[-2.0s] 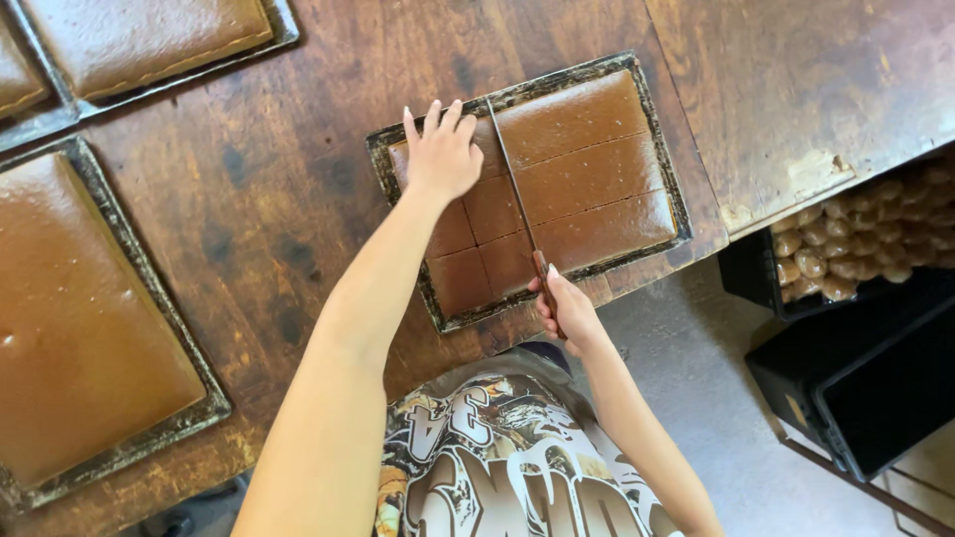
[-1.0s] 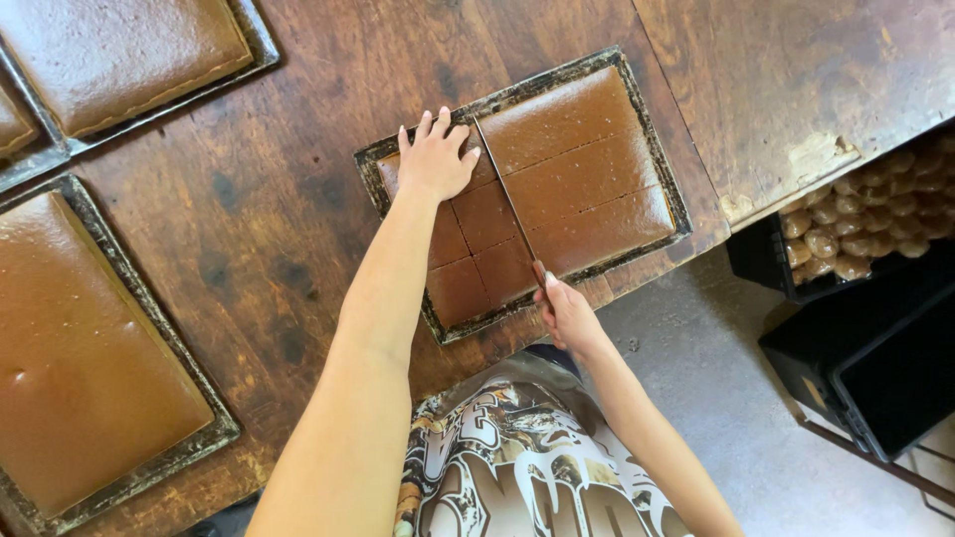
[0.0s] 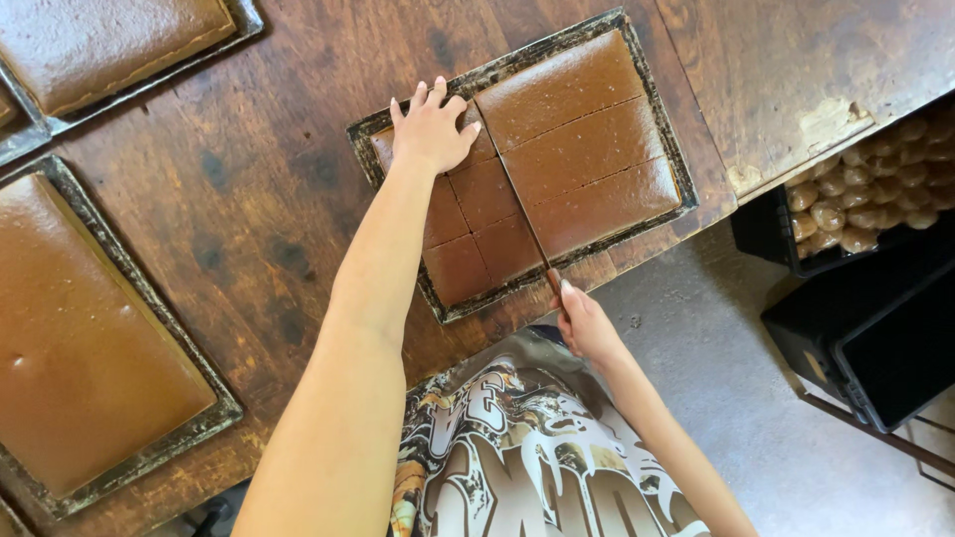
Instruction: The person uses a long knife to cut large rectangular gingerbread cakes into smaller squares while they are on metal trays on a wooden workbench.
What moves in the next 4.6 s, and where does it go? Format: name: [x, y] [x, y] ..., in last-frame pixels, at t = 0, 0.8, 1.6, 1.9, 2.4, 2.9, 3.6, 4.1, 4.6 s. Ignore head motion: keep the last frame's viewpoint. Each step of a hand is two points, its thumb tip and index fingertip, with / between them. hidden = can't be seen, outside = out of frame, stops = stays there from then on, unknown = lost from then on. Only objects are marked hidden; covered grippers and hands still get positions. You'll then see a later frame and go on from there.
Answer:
long knife with wooden handle: [524, 210] [564, 299] [632, 413] [645, 241] [568, 169] [565, 174] [556, 166] [561, 180] [557, 188]
left hand: [477, 127]/[463, 105] [485, 125]/[466, 81] [540, 274]/[579, 236] [584, 239]/[587, 182] [581, 229]/[567, 169] [509, 103]/[497, 71] [520, 102]/[505, 84] stops
right hand: [567, 285]/[553, 307] [598, 353]/[584, 371] [678, 467]/[658, 487] [674, 318]/[649, 332] [607, 226]/[588, 249] [602, 232]/[587, 255] [590, 231]/[578, 254] [598, 241]/[586, 265] [598, 252]/[586, 275]

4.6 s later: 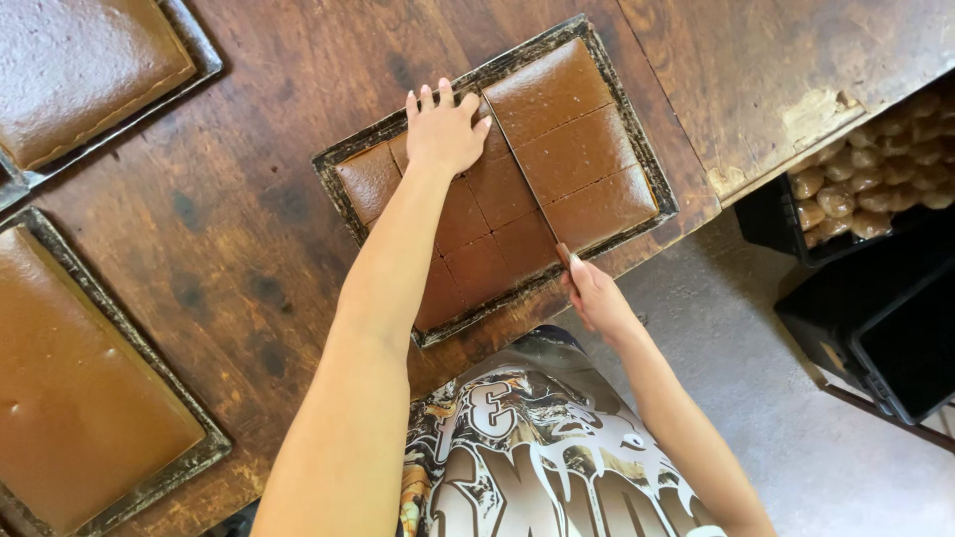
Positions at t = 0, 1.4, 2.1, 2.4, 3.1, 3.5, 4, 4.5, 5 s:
long knife with wooden handle: [534, 201] [650, 350] [587, 141] [586, 136] [581, 147] [579, 144] [583, 166] [608, 222] [640, 325]
left hand: [489, 117]/[476, 97] [577, 259]/[617, 201] [501, 102]/[513, 54] [528, 75]/[522, 53] [533, 68]/[522, 53] [533, 71]/[521, 51] [533, 73]/[521, 58] [574, 95]/[550, 33] [577, 235]/[630, 196]
right hand: [580, 266]/[570, 289] [707, 425]/[682, 442] [627, 201]/[611, 224] [628, 203]/[611, 225] [625, 210]/[611, 237] [621, 205]/[607, 229] [623, 230]/[611, 253] [648, 280]/[632, 303] [677, 381]/[659, 403]

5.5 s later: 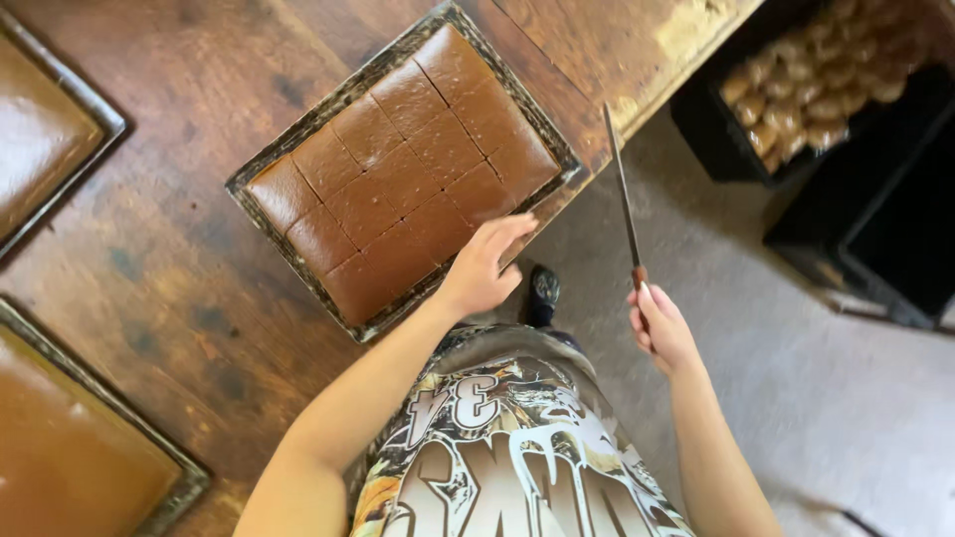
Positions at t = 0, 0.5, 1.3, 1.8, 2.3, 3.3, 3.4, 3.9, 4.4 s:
long knife with wooden handle: [628, 218] [561, 60] [512, 253] [541, 284] [545, 279] [548, 282] [548, 280] [541, 277] [551, 291]
left hand: [513, 269]/[532, 229] [499, 317]/[485, 288] [482, 316]/[475, 302] [502, 299]/[500, 292] [505, 282]/[507, 281] [488, 252]/[510, 269] [489, 253]/[511, 269] [481, 248]/[503, 266] [477, 251]/[499, 272]
right hand: [643, 291]/[633, 302] [583, 150]/[580, 154] [567, 307]/[557, 312] [609, 317]/[599, 338] [612, 311]/[603, 332] [613, 316]/[608, 336] [613, 314]/[610, 335] [611, 320]/[610, 341] [623, 335]/[623, 358]

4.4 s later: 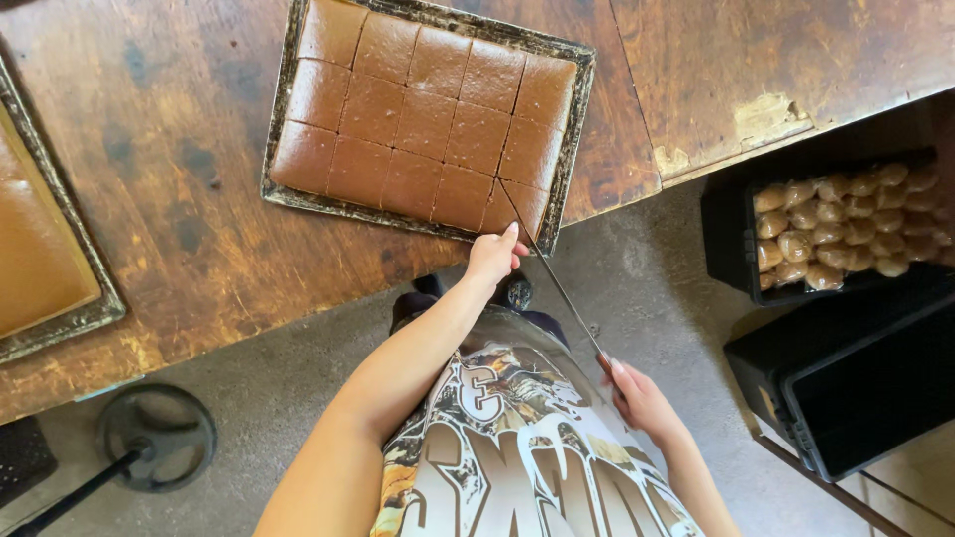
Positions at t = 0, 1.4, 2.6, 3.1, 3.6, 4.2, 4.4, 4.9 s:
long knife with wooden handle: [564, 294] [625, 266] [667, 475] [683, 434] [651, 384] [613, 371] [586, 366] [594, 356]
metal tray of sliced gingerbread cake: [425, 122] [425, 122] [476, 164] [448, 156] [444, 145] [505, 203] [510, 207] [481, 173]
left hand: [514, 225]/[523, 255] [494, 235]/[486, 242] outside/[403, 4] [357, 33]/[338, 35] [354, 213]/[315, 221] [543, 338]/[517, 348] [567, 348]/[538, 347] [542, 309]/[539, 317]
right hand: [614, 363]/[602, 385] [664, 330]/[641, 346] [648, 507]/[619, 502] [665, 485]/[639, 481] [656, 450]/[636, 453] [632, 436]/[608, 438] [611, 439]/[589, 444] [618, 427]/[596, 434]

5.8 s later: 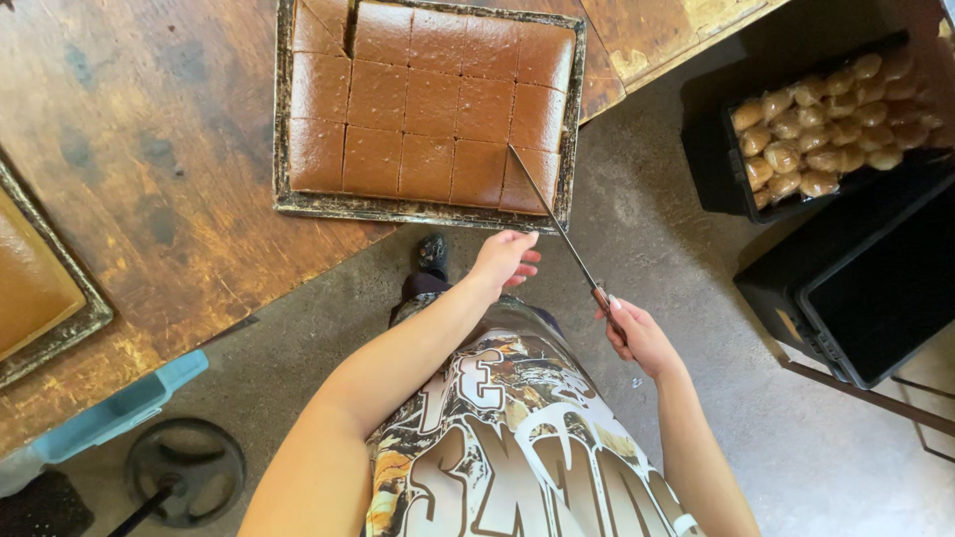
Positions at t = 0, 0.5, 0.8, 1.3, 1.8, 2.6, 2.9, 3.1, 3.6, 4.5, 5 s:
long knife with wooden handle: [569, 245] [571, 247] [568, 243] [556, 229] [565, 244] [572, 254] [620, 314] [669, 301] [653, 366] [636, 244] [379, 196]
metal tray of sliced gingerbread cake: [428, 109] [428, 109] [428, 109] [428, 109] [428, 109] [428, 109] [428, 109] [428, 109] [436, 104] [354, 93] [330, 102]
left hand: [535, 234]/[533, 245] [521, 189]/[536, 219] [520, 189]/[534, 217] [518, 189]/[534, 215] [516, 191]/[533, 216] [520, 190]/[534, 218] [526, 189]/[539, 218] [557, 218]/[563, 239] [543, 233]/[545, 244] [296, 236]/[281, 217] [350, 221]/[314, 178]
right hand: [615, 302]/[600, 320] [618, 300]/[603, 319] [615, 296]/[599, 316] [602, 280]/[589, 301] [614, 299]/[603, 325] [623, 315]/[613, 338] [672, 367]/[653, 389] [693, 361]/[667, 376] [669, 406]/[646, 417] [649, 310]/[637, 320] [450, 235]/[447, 256]

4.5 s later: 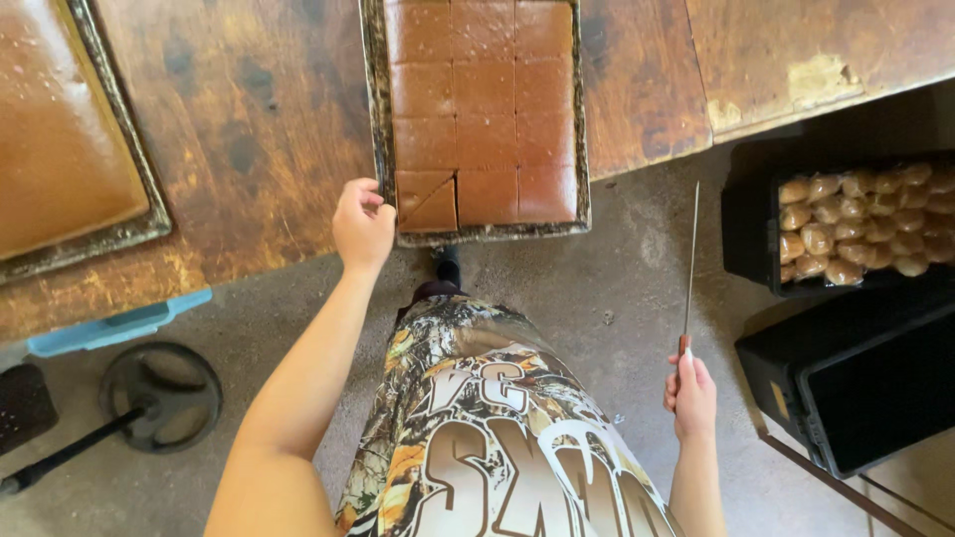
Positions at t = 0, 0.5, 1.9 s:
long knife with wooden handle: [689, 292] [470, 188] [449, 177]
left hand: [383, 206]/[374, 185] [448, 208]/[426, 158] [420, 167]/[392, 142]
right hand: [688, 357]/[672, 363] [535, 244]/[523, 263] [514, 220]/[510, 244]

